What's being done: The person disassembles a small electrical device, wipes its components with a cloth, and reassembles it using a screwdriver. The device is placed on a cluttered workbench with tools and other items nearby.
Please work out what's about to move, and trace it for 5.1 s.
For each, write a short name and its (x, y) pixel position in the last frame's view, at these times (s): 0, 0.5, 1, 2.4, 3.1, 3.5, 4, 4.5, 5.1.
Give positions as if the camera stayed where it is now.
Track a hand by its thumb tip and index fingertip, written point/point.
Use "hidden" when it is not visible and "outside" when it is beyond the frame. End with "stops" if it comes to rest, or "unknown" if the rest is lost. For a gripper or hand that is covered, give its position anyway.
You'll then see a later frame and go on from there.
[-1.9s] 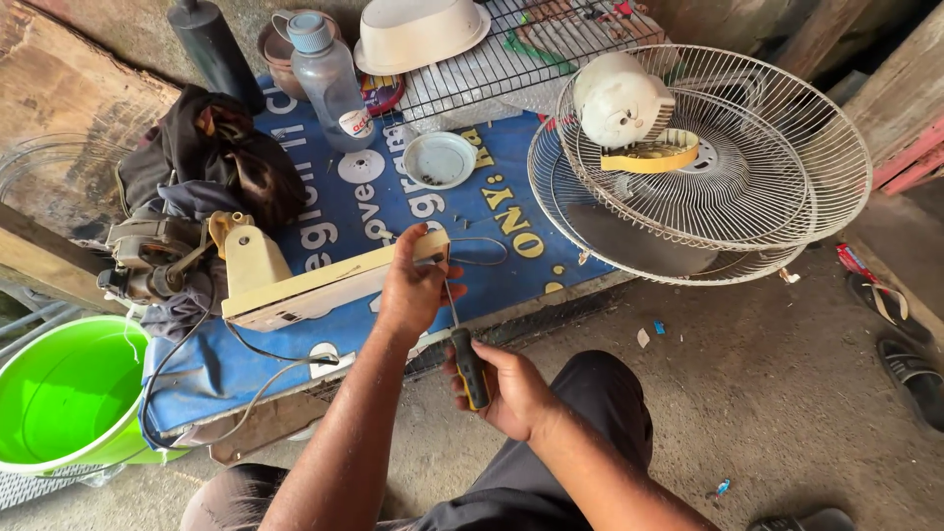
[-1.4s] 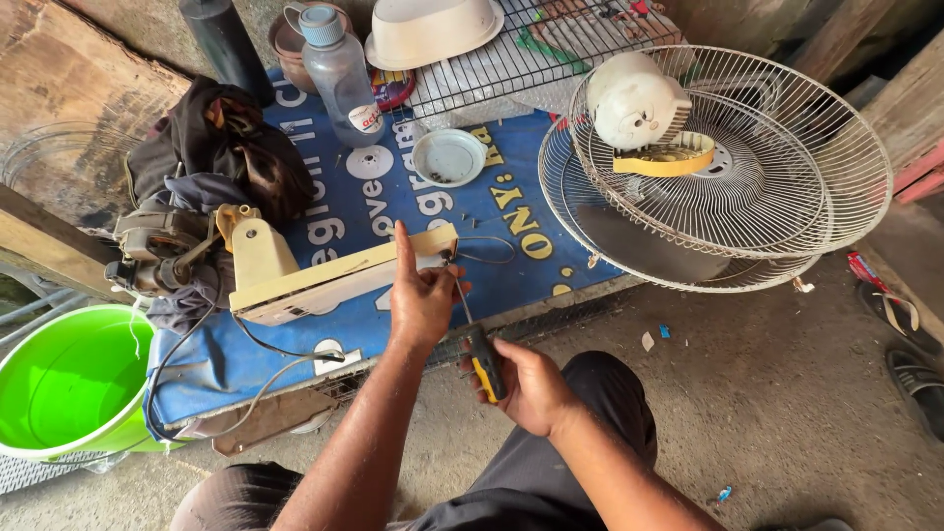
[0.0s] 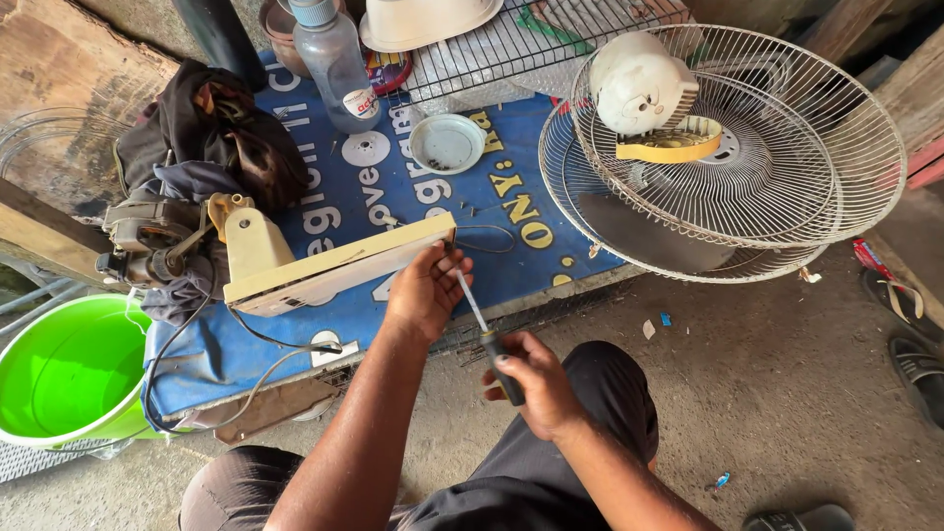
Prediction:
black and yellow screwdriver: (494, 347) (495, 338) (488, 332) (479, 331) (480, 333) (487, 335) (553, 325) (535, 337) (483, 341)
left hand: (435, 246)/(450, 244) (431, 247)/(452, 244) (430, 247)/(454, 246) (448, 257)/(461, 253) (452, 259)/(453, 249) (432, 243)/(450, 244) (531, 255)/(517, 250) (437, 263)/(401, 212) (425, 276)/(389, 236)
right hand: (502, 358)/(495, 347) (504, 347)/(498, 339) (496, 340)/(489, 334) (491, 330)/(475, 326) (476, 338)/(477, 319) (490, 341)/(486, 324) (558, 332)/(555, 315) (544, 340)/(536, 325) (494, 350)/(482, 334)

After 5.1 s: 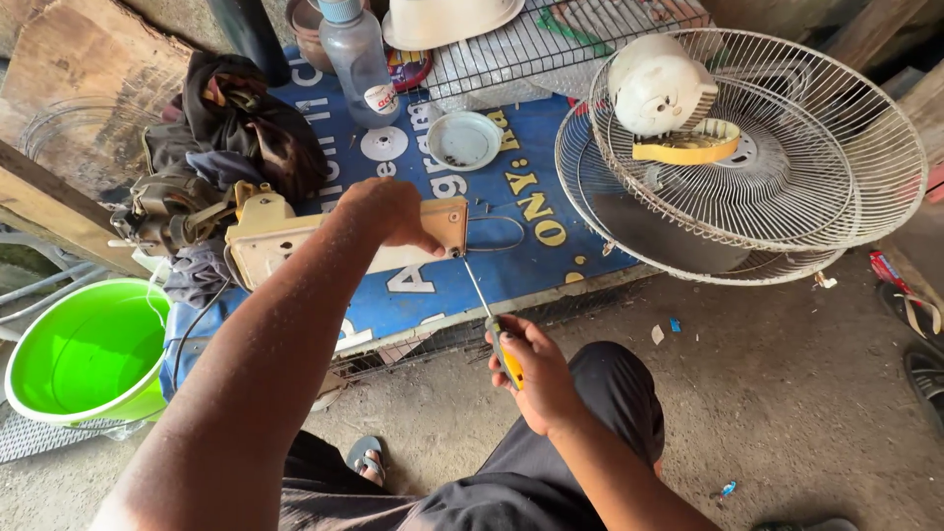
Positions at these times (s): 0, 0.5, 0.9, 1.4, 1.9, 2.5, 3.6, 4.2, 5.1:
cream fan base with attached motor: (342, 240) (340, 244) (338, 245) (347, 247) stops
right hand: (506, 339)/(494, 324) (500, 330)/(487, 318) (511, 320)/(481, 324) (503, 321)/(496, 317) (533, 317)/(501, 319) (521, 318)/(504, 325) (520, 317)/(507, 326) (496, 338)/(492, 319) (522, 309)/(489, 313)

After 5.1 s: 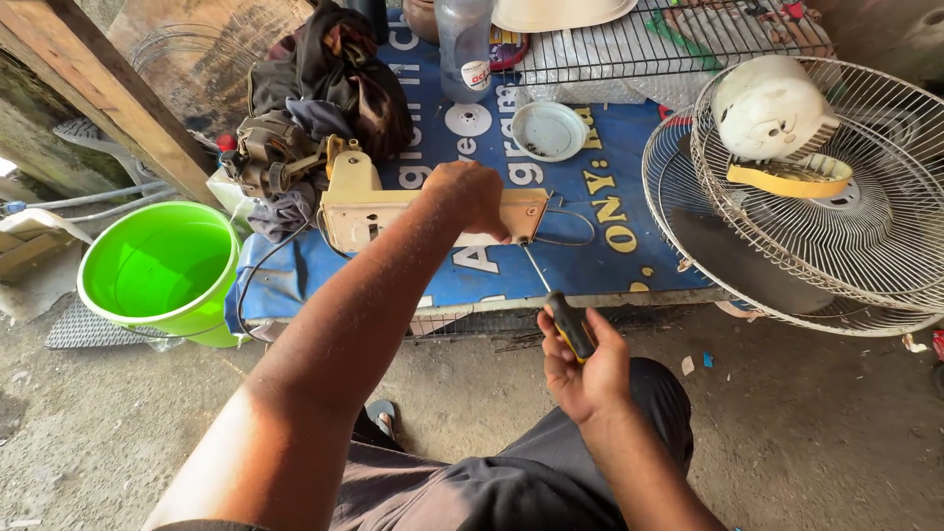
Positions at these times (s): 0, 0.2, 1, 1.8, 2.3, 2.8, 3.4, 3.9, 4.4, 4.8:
black and yellow screwdriver: (559, 308) (554, 307) (540, 319) (551, 318) (553, 315) (547, 318) (543, 317) (540, 323) stops
left hand: (504, 249)/(480, 210) (504, 248)/(480, 210) (512, 247)/(507, 211) (536, 210)/(481, 204) stops
right hand: (586, 309)/(551, 306) (571, 314)/(545, 316) (556, 322)/(536, 327) (576, 321)/(546, 324) (552, 322)/(553, 316) (559, 319)/(551, 319) (555, 319)/(532, 325) (548, 318)/(531, 328) (548, 319)/(521, 328) (549, 316)/(524, 324)

